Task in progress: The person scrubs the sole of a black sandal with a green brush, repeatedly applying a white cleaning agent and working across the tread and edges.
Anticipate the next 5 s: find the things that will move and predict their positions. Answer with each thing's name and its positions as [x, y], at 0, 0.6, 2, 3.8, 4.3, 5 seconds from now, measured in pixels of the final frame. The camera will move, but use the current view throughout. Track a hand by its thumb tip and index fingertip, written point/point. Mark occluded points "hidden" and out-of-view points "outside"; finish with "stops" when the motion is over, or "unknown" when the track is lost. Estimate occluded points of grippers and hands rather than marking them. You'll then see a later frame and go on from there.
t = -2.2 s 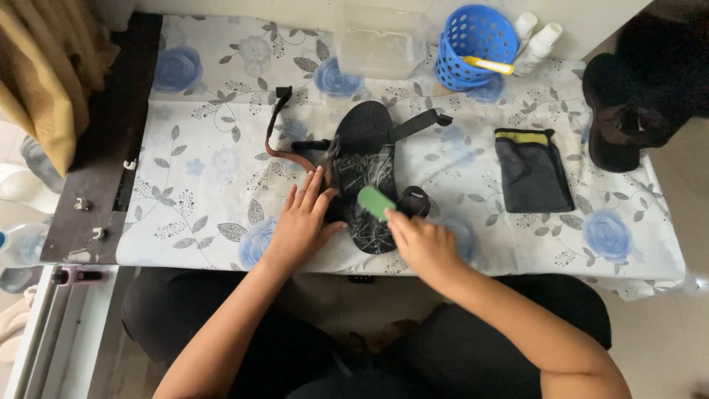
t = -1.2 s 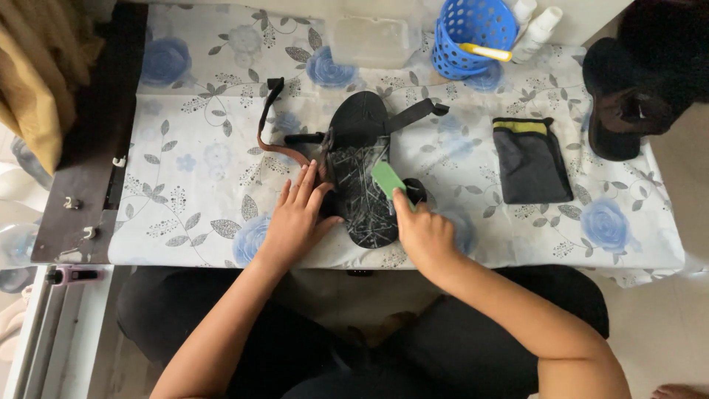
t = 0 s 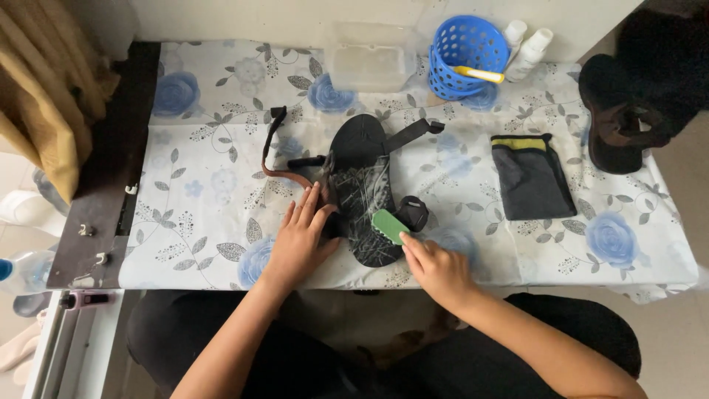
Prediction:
green scrubbing brush: [395, 232] [377, 267] [402, 243] [380, 218] stops
right hand: [407, 252]/[400, 239] [393, 282]/[383, 273] [416, 257]/[406, 249] unknown

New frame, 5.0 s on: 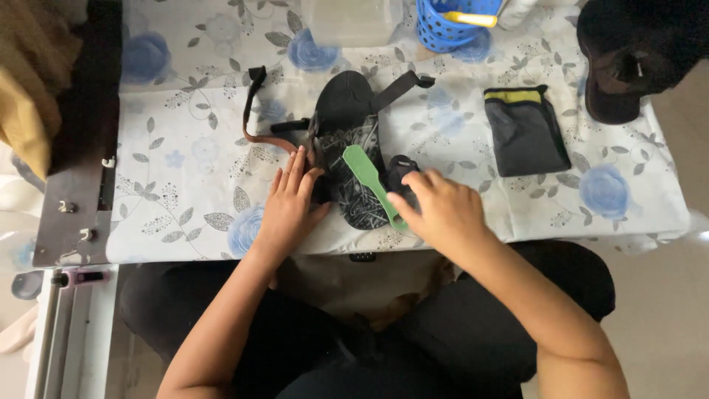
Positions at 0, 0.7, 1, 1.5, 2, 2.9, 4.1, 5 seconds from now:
green scrubbing brush: [372, 184] [378, 208] [375, 211] [388, 220] [395, 201] [383, 178] [385, 192] [367, 217]
right hand: [398, 202]/[405, 190] [401, 226]/[385, 202] [400, 230]/[386, 208] [409, 236]/[399, 218] [412, 218]/[408, 200] [389, 204]/[394, 177] [398, 226]/[395, 187] [383, 251]/[373, 218]

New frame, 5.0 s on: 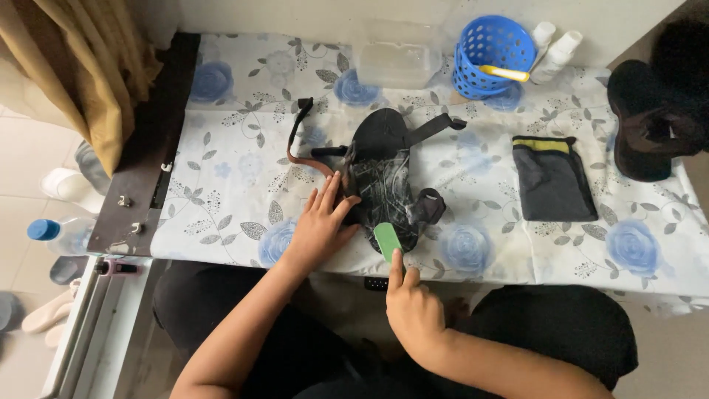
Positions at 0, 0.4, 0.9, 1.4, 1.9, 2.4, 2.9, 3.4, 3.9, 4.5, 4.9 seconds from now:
green scrubbing brush: [391, 246] [394, 241] [393, 251] [384, 245] [387, 239] [396, 233] [406, 218] [437, 194] [412, 202] [392, 219] [394, 213]
black sandal with brown strap: [382, 180] [380, 179] [380, 176] [381, 178] [380, 177] [382, 179] [381, 180] [380, 183] [383, 208] [382, 189] [384, 189]
left hand: [357, 227]/[359, 201] [354, 227]/[356, 200] [354, 226]/[353, 198] [353, 226]/[356, 198] [355, 227]/[357, 198] [356, 228]/[358, 200] [355, 230]/[357, 203] [351, 231]/[354, 209] [342, 240]/[351, 222] [364, 260]/[334, 187] [360, 257]/[336, 189]
right hand: [404, 281]/[397, 248] [406, 275]/[398, 243] [410, 283]/[399, 250] [402, 277]/[391, 247] [406, 271]/[396, 241] [409, 253]/[401, 228] [417, 228]/[415, 215] [450, 185]/[466, 203] [417, 205]/[440, 213] [399, 226]/[415, 230] [397, 221]/[411, 224]

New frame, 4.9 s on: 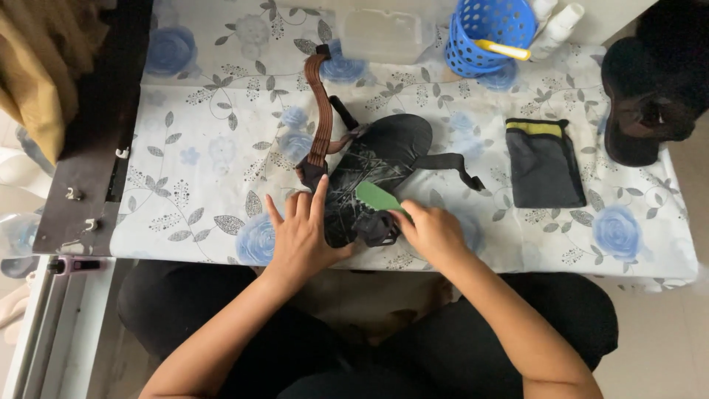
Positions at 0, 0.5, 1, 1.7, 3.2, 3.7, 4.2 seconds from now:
green scrubbing brush: [384, 202] [416, 179] [397, 196] [401, 189] [378, 217] [401, 185] [384, 185]
left hand: [349, 249]/[323, 177] [348, 251]/[330, 181] [356, 251]/[315, 190] [353, 254]/[312, 206] stops
right hand: [388, 210]/[402, 212] [409, 197]/[427, 203] [398, 215]/[411, 215] [397, 209]/[415, 213] [387, 224]/[407, 221] [399, 202]/[419, 205] [381, 203]/[403, 205]

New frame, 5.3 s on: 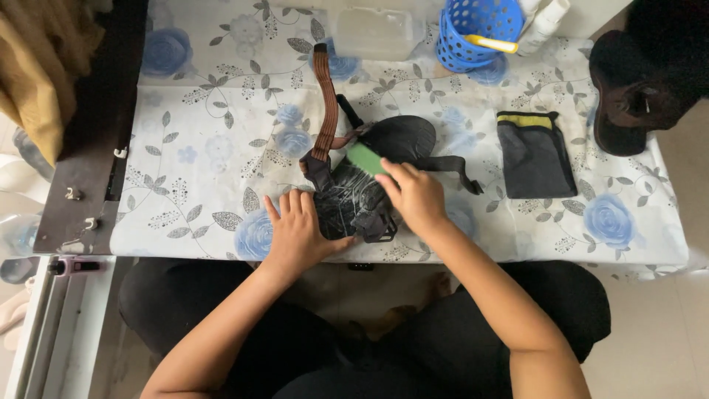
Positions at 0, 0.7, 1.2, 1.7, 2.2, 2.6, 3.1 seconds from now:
green scrubbing brush: [372, 165] [380, 156] [358, 183] [385, 178] [393, 174] [393, 185] [379, 205]
right hand: [375, 181]/[377, 166] [381, 173]/[384, 157] [369, 192]/[370, 176] [392, 193]/[394, 176] [397, 193]/[399, 179] [400, 202]/[397, 188] [395, 215]/[391, 203]

